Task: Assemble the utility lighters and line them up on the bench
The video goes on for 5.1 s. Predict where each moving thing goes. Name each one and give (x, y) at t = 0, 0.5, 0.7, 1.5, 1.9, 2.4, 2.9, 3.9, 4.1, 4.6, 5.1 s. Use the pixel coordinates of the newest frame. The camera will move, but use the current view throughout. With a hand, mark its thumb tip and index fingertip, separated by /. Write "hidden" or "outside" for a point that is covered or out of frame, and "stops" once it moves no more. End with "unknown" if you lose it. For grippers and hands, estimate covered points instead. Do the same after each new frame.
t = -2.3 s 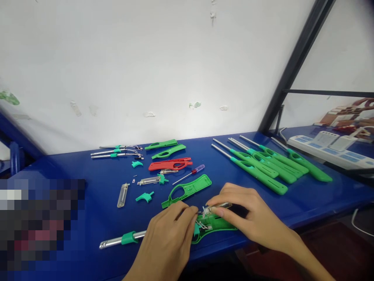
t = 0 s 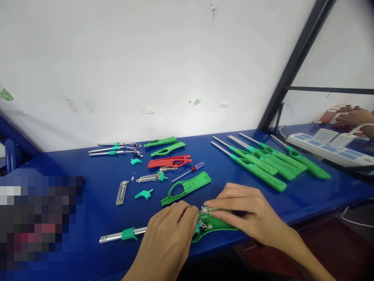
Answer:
clear lighter fuel tank: (213, 208) (213, 209) (213, 209) (215, 208) (215, 209) (216, 208) (221, 211) (222, 219) (222, 218) (223, 216) (221, 215)
left hand: (192, 216)/(199, 223) (192, 215)/(198, 227) (193, 216)/(200, 221) (193, 219)/(202, 215) (191, 219)/(202, 220) (193, 222)/(201, 212) (196, 232)/(198, 221) (195, 232)/(204, 219) (193, 231)/(207, 220) (186, 230)/(206, 221) (187, 231)/(205, 221)
right hand: (213, 214)/(204, 208) (214, 215)/(202, 208) (214, 216)/(202, 209) (214, 210)/(206, 208) (214, 215)/(204, 208) (213, 208)/(207, 208) (216, 210)/(211, 210) (218, 223)/(217, 224) (218, 223)/(215, 223) (234, 201)/(219, 198) (223, 206)/(211, 203)

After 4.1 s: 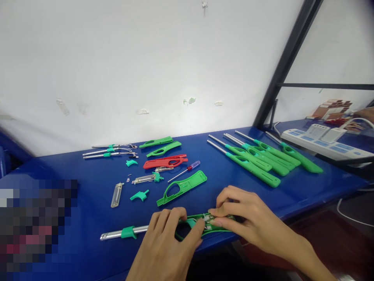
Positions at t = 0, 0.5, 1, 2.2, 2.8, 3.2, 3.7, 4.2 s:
green lighter casing half: (183, 187) (183, 187) (183, 187) (184, 190) (199, 198) (202, 213) (202, 219) (203, 219)
left hand: (188, 230)/(202, 219) (182, 230)/(202, 219) (183, 231)/(201, 220) (171, 231)/(189, 214) (144, 237)/(162, 205) (155, 225)/(172, 206) (160, 226)/(177, 210) (149, 230)/(179, 212)
right hand: (213, 221)/(211, 221) (228, 199)/(214, 197) (218, 204)/(206, 202) (200, 193)/(187, 180) (217, 187)/(199, 181) (217, 223)/(200, 199) (214, 226)/(199, 205) (217, 221)/(202, 206)

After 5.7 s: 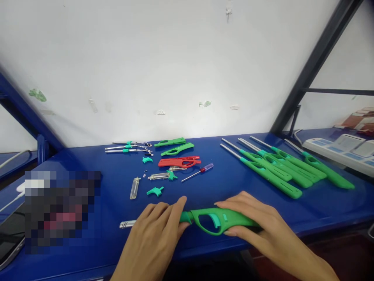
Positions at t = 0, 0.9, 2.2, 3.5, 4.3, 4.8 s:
green utility lighter body with metal barrel: (205, 222) (200, 226) (199, 231) (187, 216) (184, 225) (184, 225)
green lighter casing half: (223, 218) (221, 222) (221, 222) (202, 211) (201, 223) (200, 222)
left hand: (183, 219)/(190, 202) (170, 222)/(186, 211) (197, 238)/(203, 210) (178, 224)/(191, 205) (186, 226)/(191, 206) (186, 225)/(191, 208)
right hand: (224, 229)/(215, 208) (223, 230)/(216, 208) (226, 228)/(221, 205) (228, 205)/(218, 202) (178, 178)/(178, 177) (179, 176)/(176, 176)

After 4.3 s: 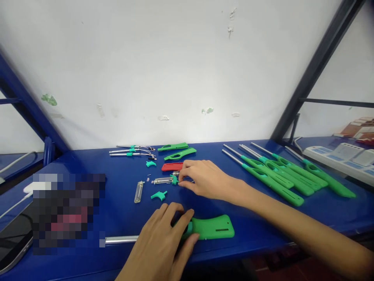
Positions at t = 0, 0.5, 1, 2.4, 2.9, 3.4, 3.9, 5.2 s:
left hand: (190, 231)/(195, 211) (190, 230)/(195, 213) (189, 230)/(195, 213) (190, 229)/(195, 212) (196, 238)/(203, 214) (193, 233)/(203, 213) stops
right hand: (182, 182)/(182, 182) (183, 180)/(179, 181) (178, 185)/(178, 177) (180, 180)/(182, 184) (198, 184)/(196, 187) (225, 210)/(229, 217) (225, 214)/(227, 222) (233, 220)/(224, 226)

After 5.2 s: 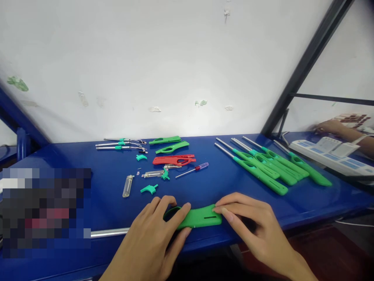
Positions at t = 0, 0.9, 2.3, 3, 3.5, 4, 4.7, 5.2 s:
small screwdriver with red and purple handle: (195, 169) (195, 169) (198, 171) (249, 176) (227, 184) (225, 186) (226, 186) (226, 189)
right hand: (223, 211)/(213, 216) (225, 215)/(214, 217) (210, 172)/(205, 170) (253, 154)/(248, 146) (229, 167)/(224, 162) (222, 174)/(219, 167) (228, 176)/(215, 158) (231, 177)/(220, 167)

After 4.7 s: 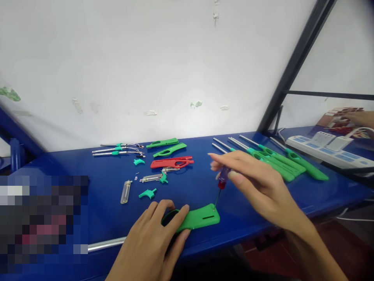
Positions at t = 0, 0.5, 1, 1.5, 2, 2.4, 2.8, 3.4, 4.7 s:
small screwdriver with red and purple handle: (221, 188) (222, 191) (222, 192) (222, 191) (220, 193) (222, 193) (223, 192) (223, 192) (218, 197)
right hand: (224, 176)/(210, 160) (227, 178)/(215, 169) (221, 190)/(210, 173) (226, 181)/(210, 169) (223, 183)/(212, 175) (224, 183)/(217, 179) (226, 183)/(221, 185) (220, 178)/(217, 177) (230, 183)/(214, 185)

